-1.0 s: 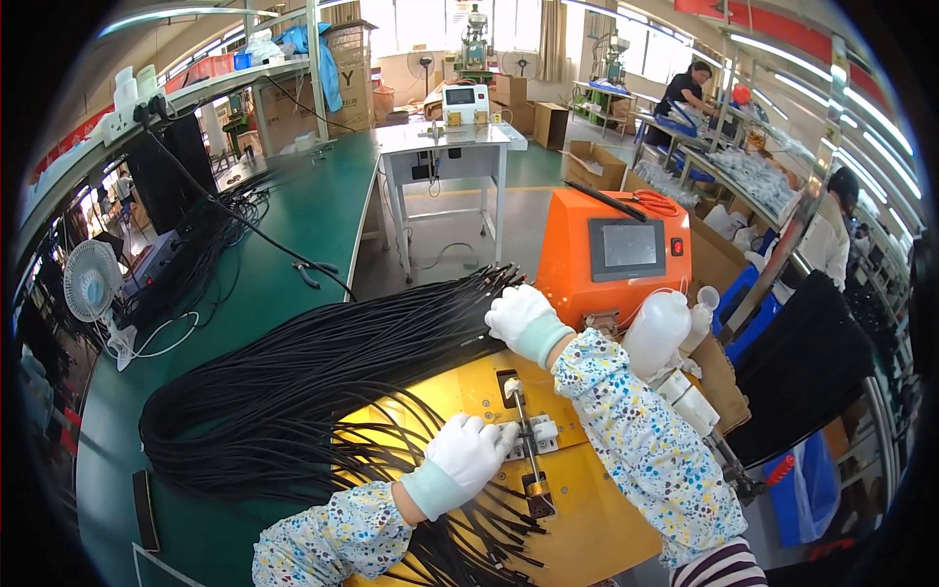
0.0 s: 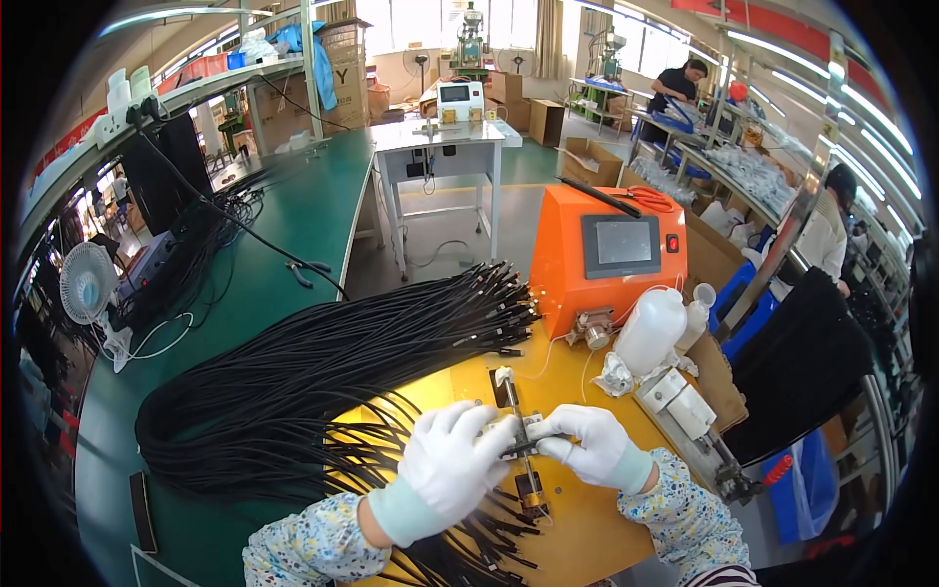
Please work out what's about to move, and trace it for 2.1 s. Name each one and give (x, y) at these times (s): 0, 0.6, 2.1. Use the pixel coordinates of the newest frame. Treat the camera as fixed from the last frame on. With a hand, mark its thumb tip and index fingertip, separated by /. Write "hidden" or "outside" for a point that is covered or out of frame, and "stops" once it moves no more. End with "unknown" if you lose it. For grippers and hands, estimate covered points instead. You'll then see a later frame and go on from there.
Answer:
black cable with connector: (518, 448) (512, 459) (494, 395)
left hand: (505, 457)/(516, 440) (509, 467)/(515, 452) (476, 438)/(487, 414)
right hand: (542, 448)/(538, 437) (518, 467)/(516, 455) (556, 403)/(555, 393)

